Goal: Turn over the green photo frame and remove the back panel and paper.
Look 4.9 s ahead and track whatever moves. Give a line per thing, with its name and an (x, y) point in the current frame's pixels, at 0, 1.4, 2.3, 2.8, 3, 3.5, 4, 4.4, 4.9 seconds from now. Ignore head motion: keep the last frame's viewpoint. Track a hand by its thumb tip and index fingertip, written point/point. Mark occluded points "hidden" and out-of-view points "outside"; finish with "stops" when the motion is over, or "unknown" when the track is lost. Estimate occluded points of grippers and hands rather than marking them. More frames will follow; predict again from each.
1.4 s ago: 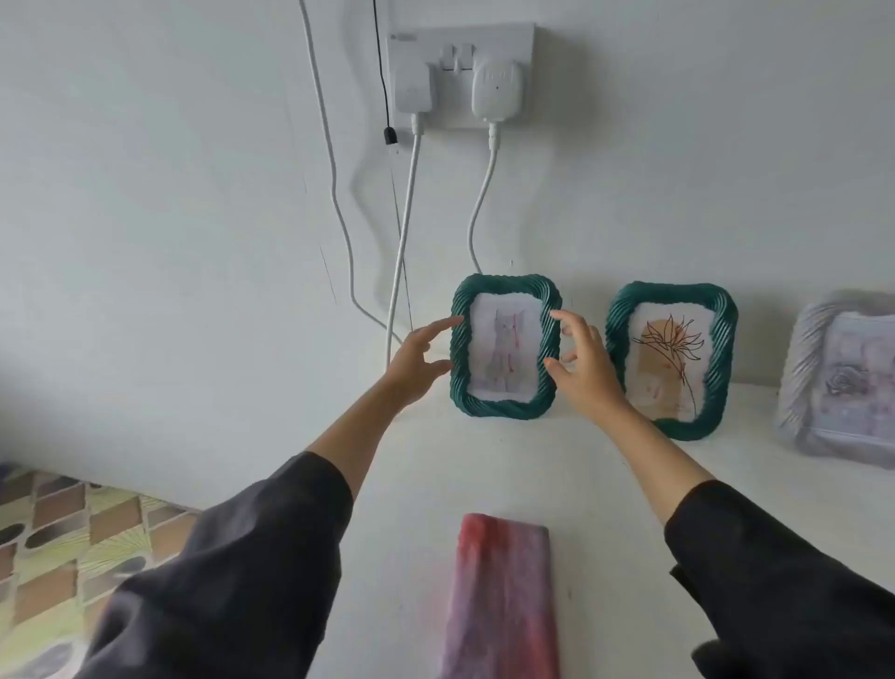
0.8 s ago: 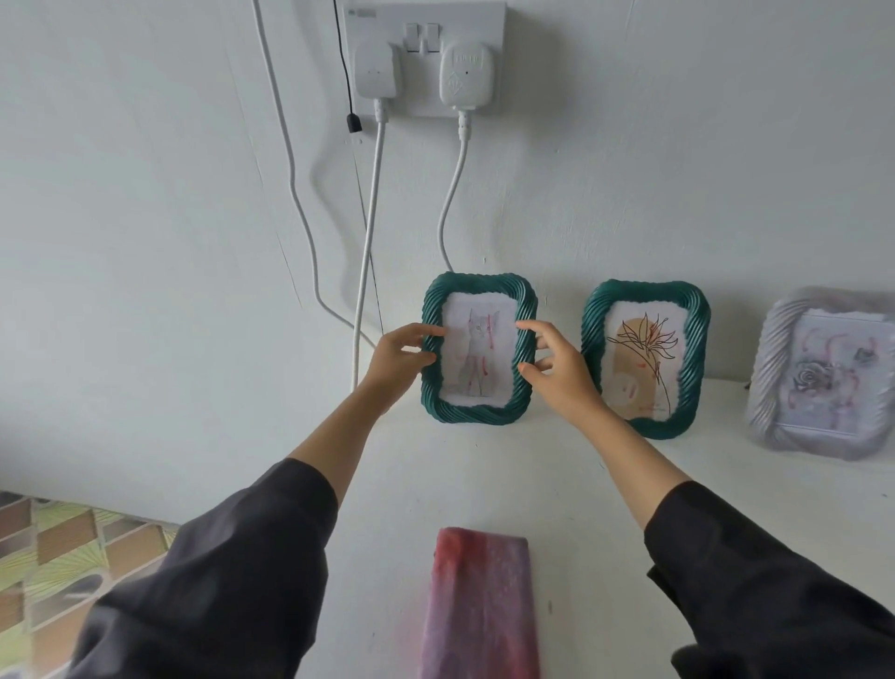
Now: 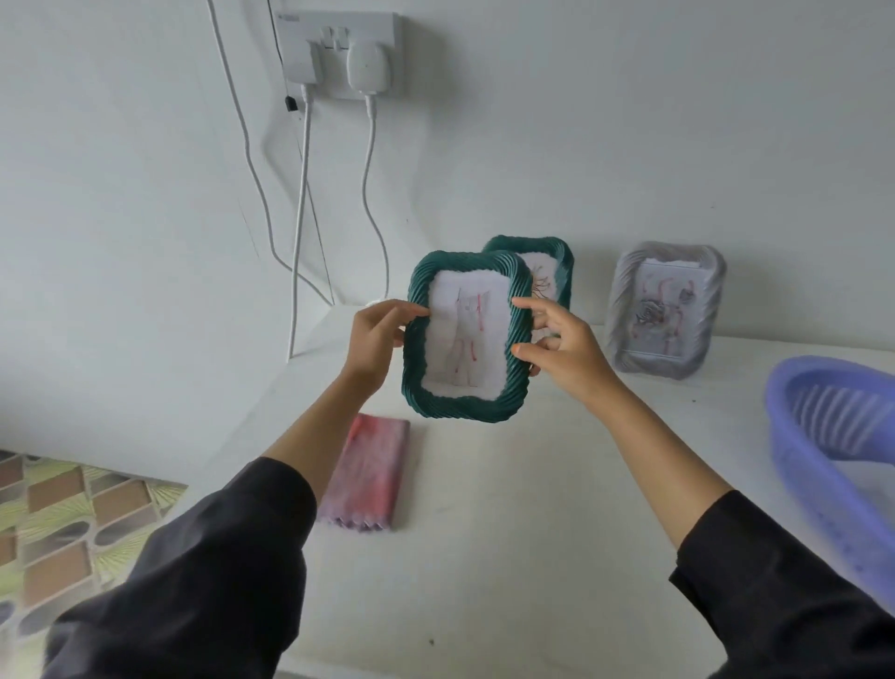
green photo frame: (467, 336) (553, 478) (570, 488) (569, 488) (568, 488) (564, 487) (573, 484) (583, 490) (586, 491)
left hand: (409, 316)/(431, 316) (494, 444)/(520, 443) (523, 413)/(530, 401) (532, 409)/(534, 411) (532, 407)/(536, 408) (524, 399)/(525, 405) (537, 491)/(533, 482) (537, 564)/(540, 534) (539, 567)/(545, 549)
right hand: (513, 347)/(509, 301) (565, 488)/(566, 463) (605, 422)/(601, 422) (602, 417)/(605, 424) (603, 416)/(603, 422) (601, 417)/(588, 407) (616, 509)/(610, 498) (617, 576)/(631, 548) (613, 572)/(630, 570)

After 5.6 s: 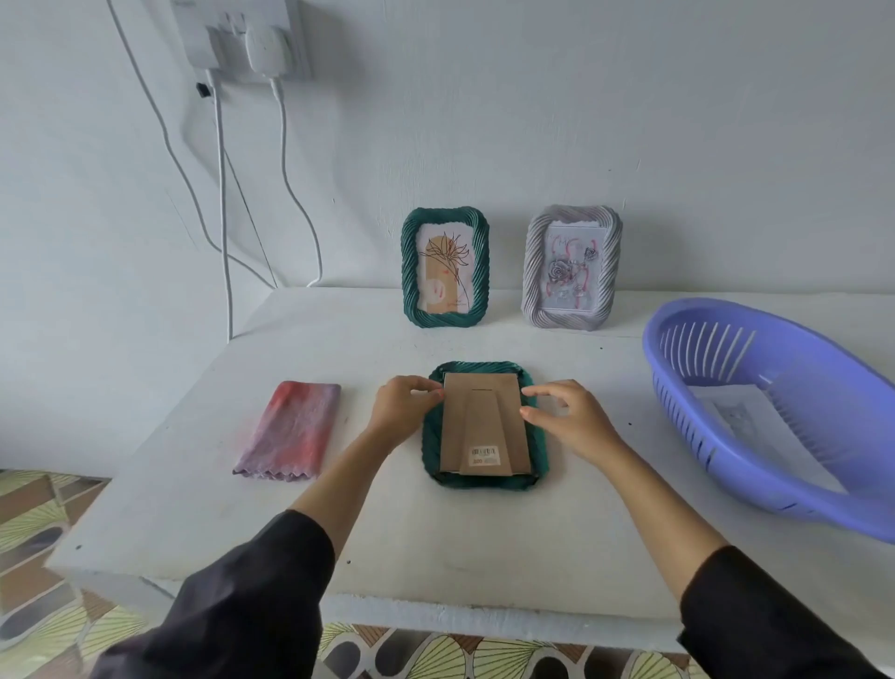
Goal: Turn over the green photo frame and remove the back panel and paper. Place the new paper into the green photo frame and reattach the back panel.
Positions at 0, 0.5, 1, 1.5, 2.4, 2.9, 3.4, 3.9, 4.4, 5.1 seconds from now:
brown cardboard back panel: (484, 423) (483, 424) (484, 421) (484, 420) (474, 416) (374, 411) (387, 421) stops
white paper with faint cat sketch: hidden hidden hidden hidden (479, 435) (479, 435) (479, 435) (476, 427) (475, 417) (663, 444)
left hand: (442, 390)/(443, 390) (444, 393)/(447, 393) (445, 389)/(451, 391) (451, 392)/(451, 389) (442, 392)/(439, 382) (343, 380)/(366, 367) (364, 392)/(379, 395) (460, 403)/(435, 390) (446, 391)/(442, 394) (590, 423)/(596, 421)
right hand: (518, 411)/(516, 394) (513, 412)/(516, 391) (514, 411)/(516, 392) (514, 411)/(517, 391) (519, 410)/(514, 392) (519, 410)/(514, 395) (521, 411)/(515, 396) (520, 410)/(513, 394) (520, 398)/(515, 385) (698, 396)/(710, 402)

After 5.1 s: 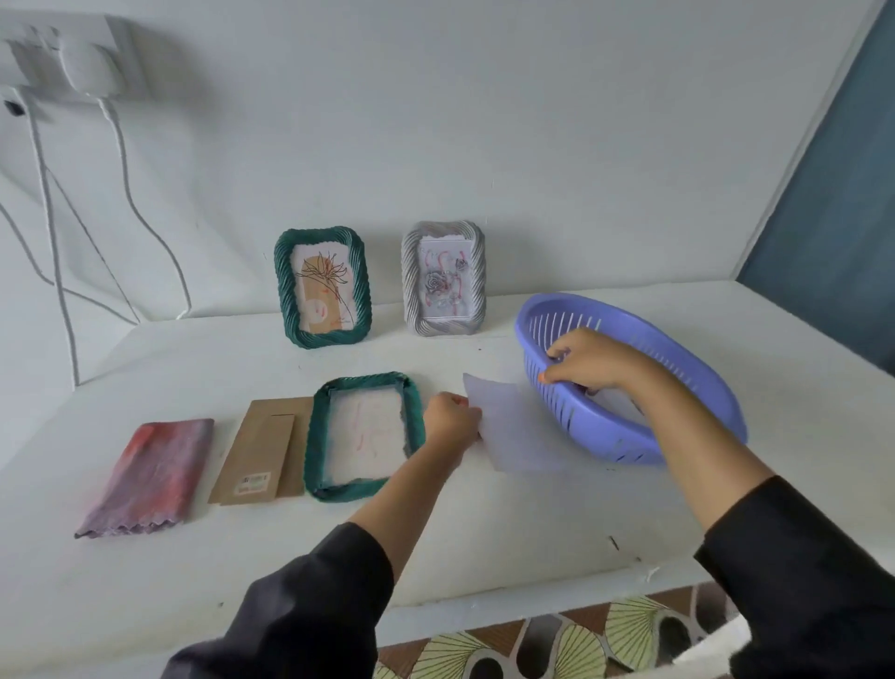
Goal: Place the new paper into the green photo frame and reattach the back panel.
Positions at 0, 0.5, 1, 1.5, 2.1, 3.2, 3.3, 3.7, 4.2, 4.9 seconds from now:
white paper with faint cat sketch: (517, 424) (540, 430) (526, 433) stops
white paper with gray cat picture: (618, 406) (618, 406) (595, 401) (609, 400) (449, 336) (370, 433) stops
left hand: (468, 418)/(470, 415) (507, 403)/(487, 398) (536, 361)/(530, 346) (537, 356)/(529, 341) (429, 337)/(434, 357) (348, 430)/(330, 409) (347, 429)/(330, 407) (346, 425)/(333, 399) (290, 402)/(277, 386) (296, 435)/(253, 404)
right hand: (545, 379)/(556, 382) (530, 393)/(536, 387) (604, 430)/(631, 405) (657, 383)/(646, 384) (423, 354)/(429, 364) (397, 426)/(399, 407) stops

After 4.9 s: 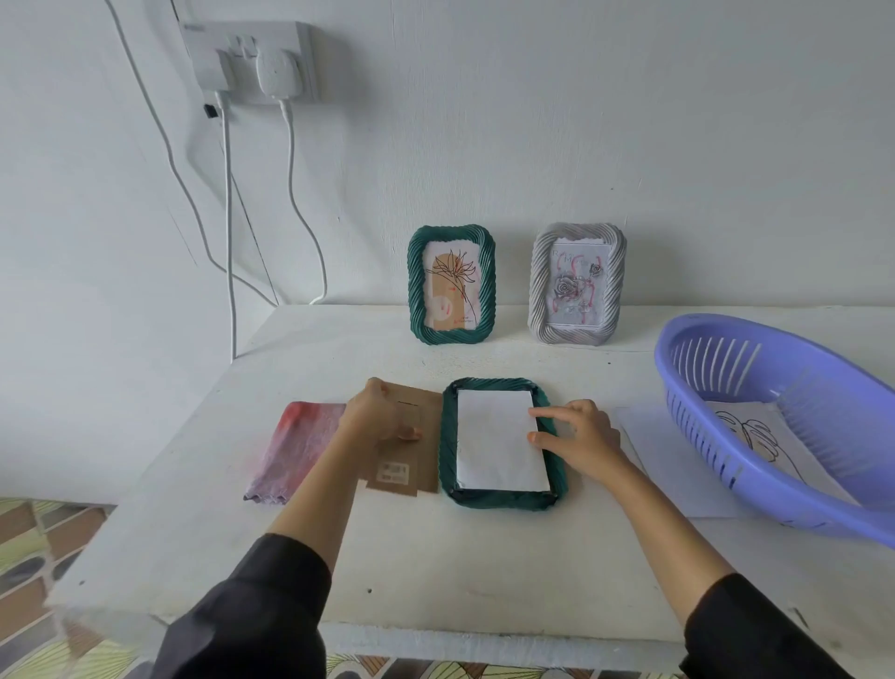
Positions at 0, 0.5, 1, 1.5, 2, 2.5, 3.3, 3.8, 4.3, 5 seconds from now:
brown cardboard back panel: (401, 438) (484, 408) (507, 426) (504, 434) (499, 438) stops
white paper with gray cat picture: (501, 441) (503, 475) (503, 475) (503, 475) hidden hidden hidden hidden hidden hidden
left hand: (424, 431)/(383, 395) (492, 390)/(458, 366) (501, 412)/(471, 394) (494, 416)/(467, 402) (480, 433)/(458, 442) (480, 437)/(452, 436) (468, 479)/(469, 465) (466, 494)/(468, 475) (465, 491)/(468, 480) (464, 477)/(463, 476)
right hand: (528, 435)/(526, 411) (514, 404)/(513, 381) (535, 428)/(532, 413) (532, 432)/(535, 411) (531, 433)/(524, 429) (534, 416)/(529, 414) (545, 486)/(542, 469) (539, 500)/(537, 467) (540, 491)/(562, 492) (539, 480)/(567, 497)

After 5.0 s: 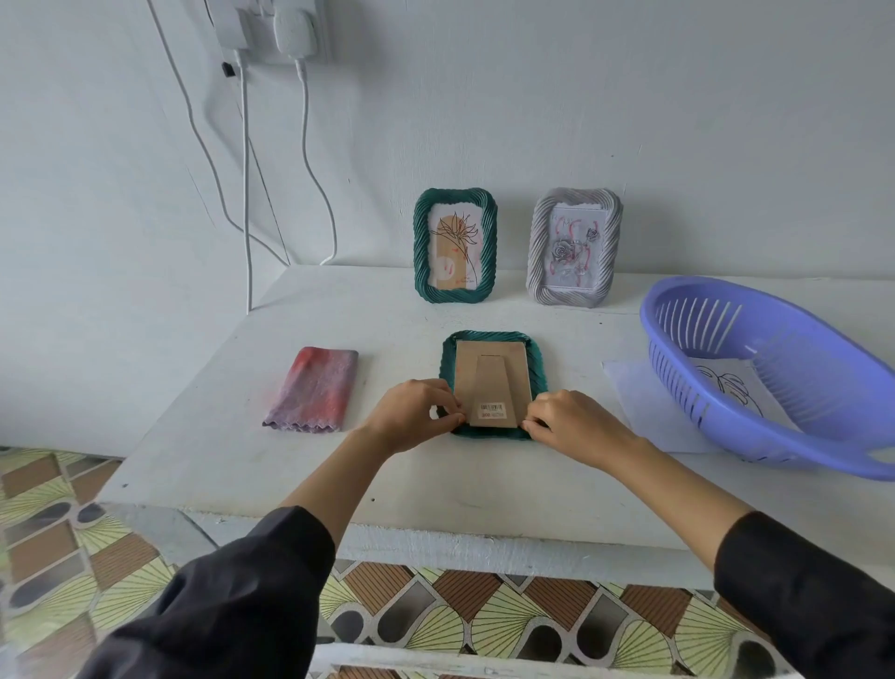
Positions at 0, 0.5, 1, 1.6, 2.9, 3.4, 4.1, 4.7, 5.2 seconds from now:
green photo frame: (492, 384) (492, 383) (493, 384) (494, 398) (495, 396) (495, 390) (496, 390) (528, 365) (468, 367)
brown cardboard back panel: (492, 382) (491, 382) (492, 383) (493, 396) (493, 393) (494, 388) (495, 387) (525, 363) (441, 417)
left hand: (460, 413)/(458, 414) (458, 414)/(455, 417) (434, 354)/(436, 366) (458, 333)/(459, 328) (459, 341)/(464, 340) (443, 343)/(450, 336) (445, 370)/(459, 361) (446, 345)/(456, 334) (454, 319)/(441, 286)
right hand: (526, 416)/(551, 431) (534, 411)/(537, 426) (531, 390)/(526, 391) (521, 341)/(521, 343) (520, 349)/(515, 340) (542, 355)/(537, 338) (546, 390)/(528, 371) (572, 341)/(578, 334) (489, 334)/(479, 323)

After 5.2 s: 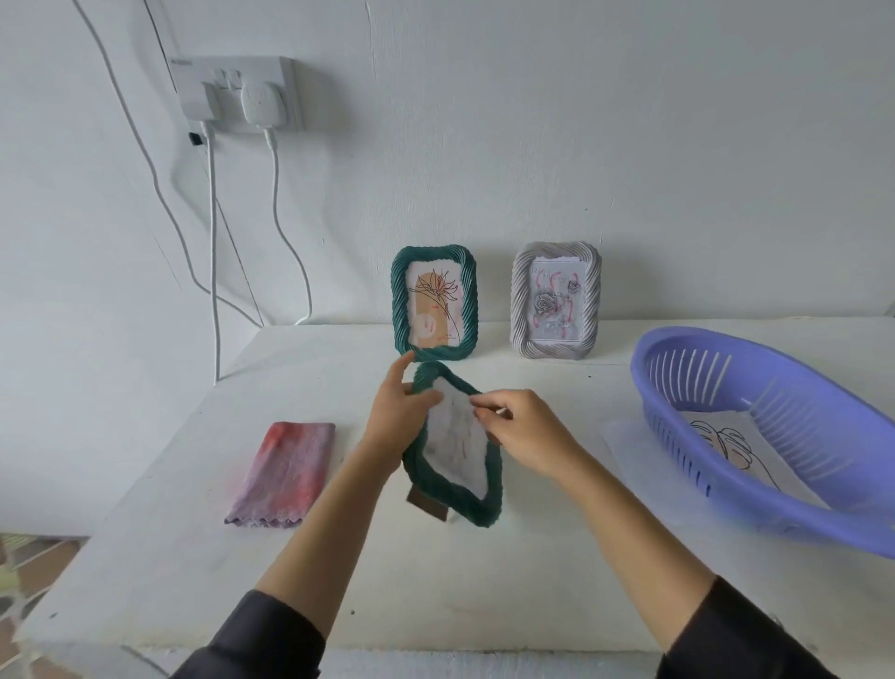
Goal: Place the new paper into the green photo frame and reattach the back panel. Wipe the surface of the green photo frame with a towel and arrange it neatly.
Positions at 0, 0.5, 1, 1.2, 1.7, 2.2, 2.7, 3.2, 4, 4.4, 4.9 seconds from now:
green photo frame: (454, 442) (472, 474) (470, 474) (470, 475) (468, 475) (473, 475) (473, 476) (473, 476) (472, 476) (474, 476) (467, 480)
white paper with gray cat picture: (456, 440) (471, 467) (470, 468) (470, 467) (467, 468) (471, 468) (464, 470) (468, 471) (468, 451) (468, 471) (488, 506)
pink and purple towel: (282, 475) (282, 475) (282, 475) (292, 475) (401, 426) (513, 393) (504, 462) (504, 436) (484, 486) (497, 435) (496, 429)
left hand: (437, 389)/(421, 353) (431, 454)/(414, 420) (352, 446)/(274, 420) (335, 455)/(271, 427) (423, 394)/(402, 393) (429, 433)/(427, 406) (426, 431)/(429, 407) (426, 433)/(429, 410) (423, 433)/(429, 411) (423, 432)/(429, 410) (536, 411)/(483, 372)
right hand: (476, 406)/(464, 392) (512, 451)/(518, 419) (514, 449)/(520, 417) (514, 450)/(519, 419) (458, 409)/(477, 387) (516, 395)/(499, 380) (528, 451)/(476, 451) (523, 430)/(476, 422) (488, 482)/(445, 482) (512, 436)/(465, 423) (534, 380)/(463, 396)

